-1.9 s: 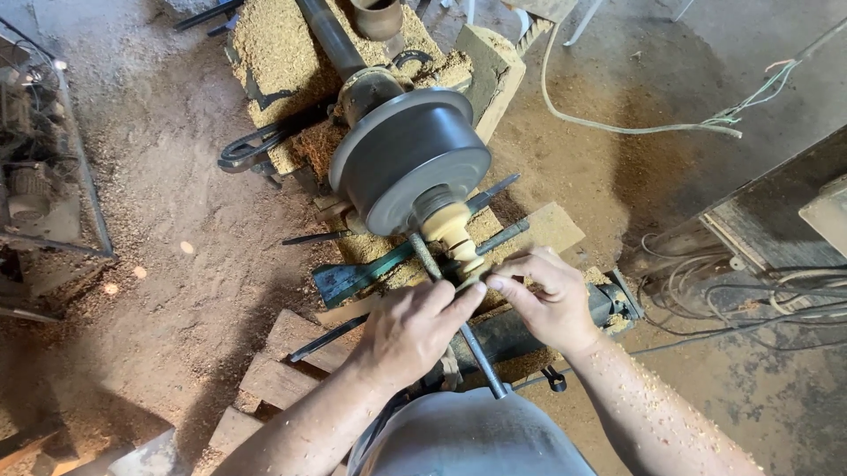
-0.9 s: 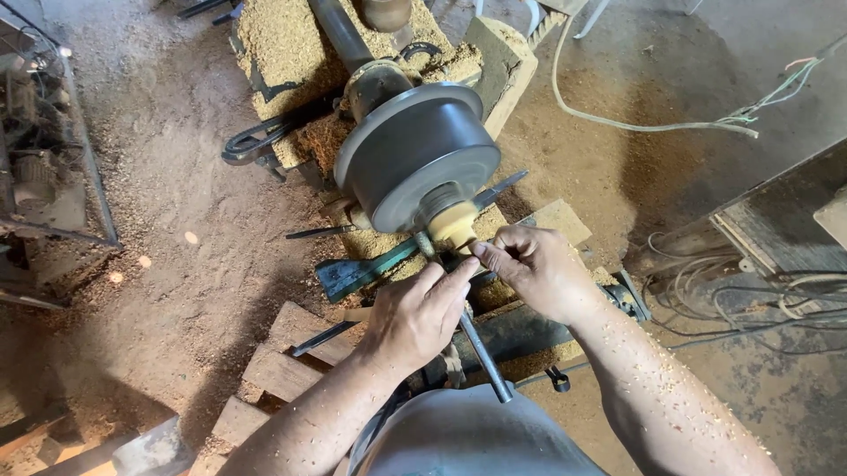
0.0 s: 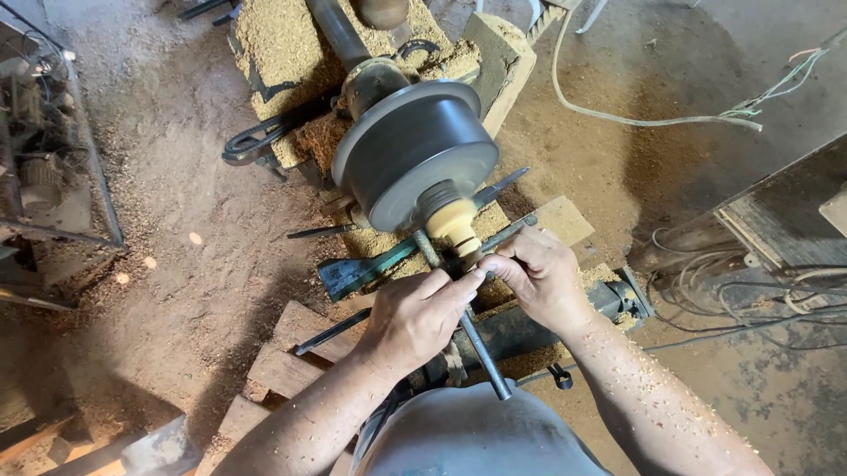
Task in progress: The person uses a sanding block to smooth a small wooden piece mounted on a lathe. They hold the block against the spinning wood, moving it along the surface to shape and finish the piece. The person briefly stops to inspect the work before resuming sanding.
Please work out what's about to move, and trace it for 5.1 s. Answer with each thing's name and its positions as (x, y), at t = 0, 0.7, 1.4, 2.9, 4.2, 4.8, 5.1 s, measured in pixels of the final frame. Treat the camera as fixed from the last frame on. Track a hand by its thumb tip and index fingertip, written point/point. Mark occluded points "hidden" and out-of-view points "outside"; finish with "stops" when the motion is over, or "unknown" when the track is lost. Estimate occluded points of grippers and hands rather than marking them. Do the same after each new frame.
left hand: (461, 290)/(483, 263) (466, 290)/(491, 287) (459, 282)/(487, 277) (465, 278)/(487, 282) (470, 281)/(448, 299) (458, 285)/(436, 313) (459, 283)/(437, 311)
right hand: (483, 259)/(500, 266) (502, 278)/(510, 283) (483, 270)/(495, 280) (481, 271)/(480, 286) (488, 265)/(500, 286) (479, 268)/(493, 278) (478, 268)/(491, 275)

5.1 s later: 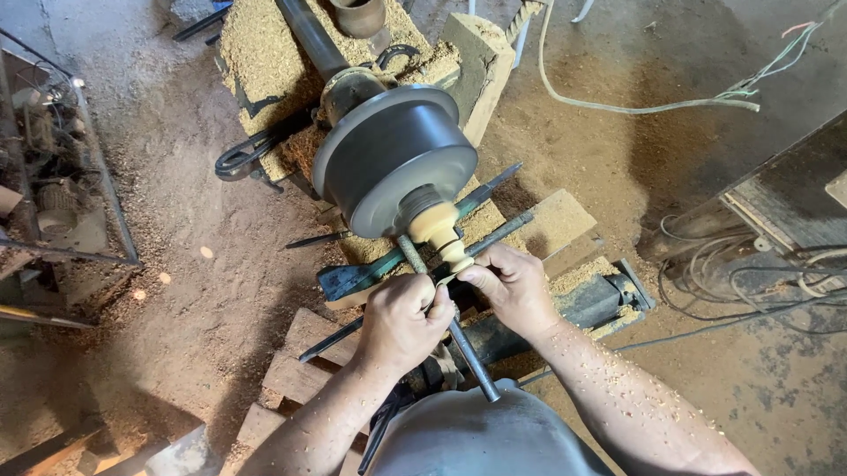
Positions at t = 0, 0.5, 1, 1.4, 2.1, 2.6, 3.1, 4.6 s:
left hand: (442, 287)/(420, 316) (445, 284)/(424, 319) (456, 287)/(435, 305) (448, 281)/(433, 293) (446, 277)/(427, 290) (455, 285)/(431, 293) (449, 279)/(430, 282) (437, 283)/(437, 271)
right hand: (462, 270)/(476, 277) (462, 270)/(479, 272) (469, 264)/(483, 263) (467, 254)/(482, 257) (458, 256)/(478, 254) (463, 272)/(478, 274) (452, 262)/(470, 275) (467, 268)/(461, 262)

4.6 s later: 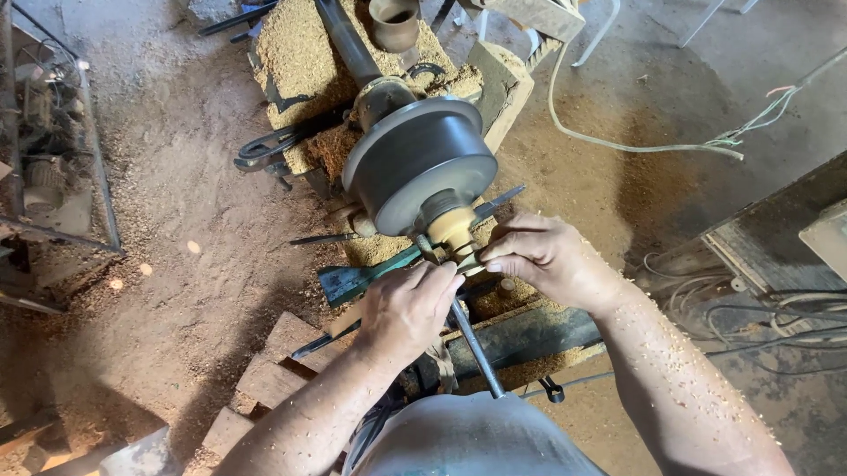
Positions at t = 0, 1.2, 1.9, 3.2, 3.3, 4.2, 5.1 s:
left hand: (459, 278)/(459, 267) (442, 279)/(469, 269) (433, 291)/(466, 267) (437, 285)/(464, 253) (440, 286)/(473, 259) (435, 291)/(463, 263) (437, 277)/(475, 259)
right hand: (489, 266)/(483, 260) (479, 258)/(473, 255) (479, 269)/(471, 257) (475, 275)/(470, 249) (478, 275)/(476, 259) (507, 269)/(506, 264) (487, 251)/(482, 255)

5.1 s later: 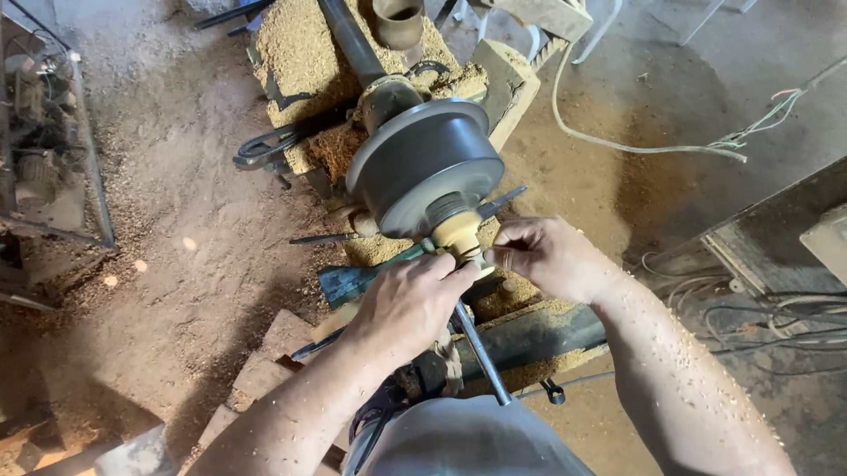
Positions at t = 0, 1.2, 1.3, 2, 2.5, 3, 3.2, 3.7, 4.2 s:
strip of sandpaper: (482, 262) (475, 270) (478, 272) (480, 280) (479, 280) (482, 279) (482, 275) (472, 259) (475, 263)
left hand: (445, 280)/(484, 262) (458, 291)/(488, 277) (457, 293)/(489, 280) (456, 290)/(483, 284) (454, 291)/(482, 286) (452, 291)/(484, 283) (452, 288)/(485, 275) (453, 282)/(480, 258) (457, 290)/(470, 286)
right hand: (496, 254)/(491, 258) (489, 266)/(499, 267) (487, 270)/(500, 265) (492, 278)/(509, 280) (489, 277)/(507, 284) (491, 278)/(506, 282) (491, 275)/(507, 278) (494, 261)/(492, 264) (480, 253)/(489, 265)

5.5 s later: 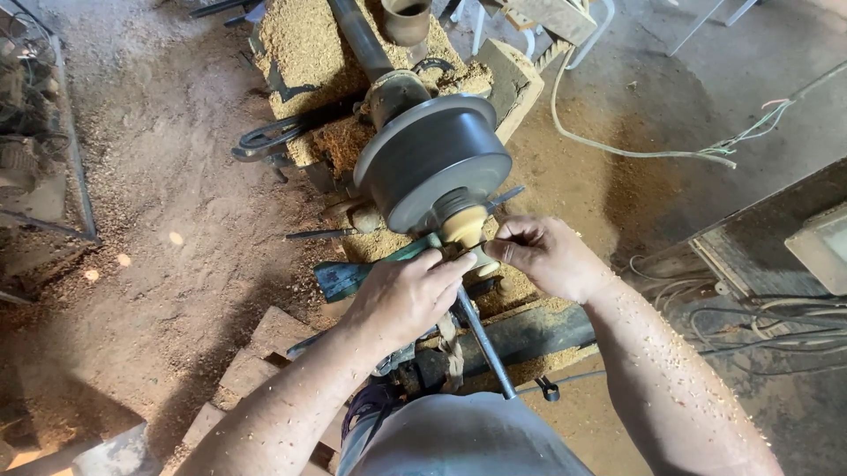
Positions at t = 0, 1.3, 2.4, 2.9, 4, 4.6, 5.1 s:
strip of sandpaper: (479, 255) (477, 312) (487, 272) (485, 265) (488, 265) (489, 260) (484, 251)
left hand: (454, 279)/(476, 253) (453, 327)/(451, 330) (479, 287)/(478, 272) (457, 276)/(477, 255) (460, 274)/(492, 256) (454, 278)/(487, 258) (447, 273)/(482, 250)
right hand: (488, 247)/(493, 256) (504, 303)/(512, 300) (498, 256)/(508, 266) (501, 258)/(499, 256) (493, 260)/(493, 259) (493, 263)/(494, 261) (499, 263)/(491, 248)

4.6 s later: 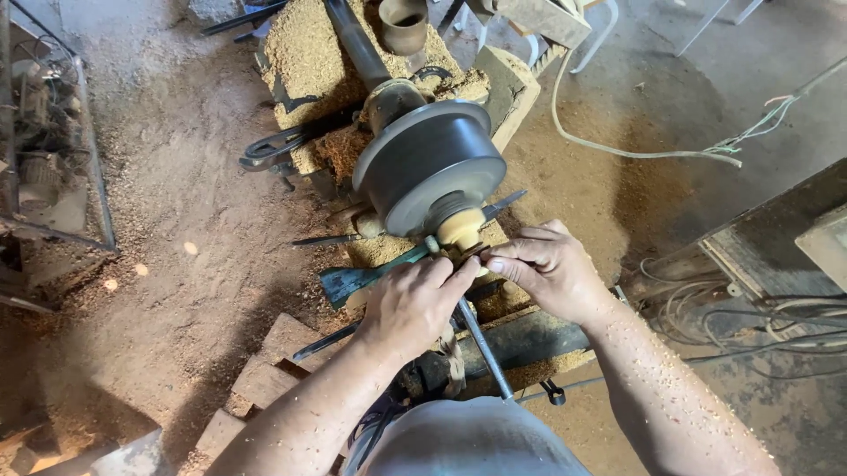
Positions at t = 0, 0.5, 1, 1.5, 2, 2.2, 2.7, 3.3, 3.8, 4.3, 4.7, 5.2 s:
strip of sandpaper: (482, 260) (477, 252) (479, 250) (482, 262) (484, 258) (486, 258) (484, 263) (479, 296) (475, 279) (474, 279) (495, 353) outside
left hand: (449, 279)/(480, 258) (443, 275)/(475, 251) (453, 275)/(478, 249) (451, 286)/(484, 259) (453, 273)/(488, 251) (457, 275)/(491, 255) (457, 275)/(489, 258) (458, 311)/(495, 295) (456, 304)/(493, 278) (457, 298)/(491, 274) (492, 381)/(519, 353) (418, 440)/(430, 429)
right hand: (486, 263)/(486, 261) (492, 263)/(484, 249) (489, 257)/(481, 246) (492, 265)/(486, 254) (493, 260)/(490, 255) (496, 258)/(493, 257) (491, 262)/(492, 263) (499, 286)/(503, 290) (488, 273)/(503, 285) (488, 275)/(505, 285) (513, 353)/(514, 361) outside

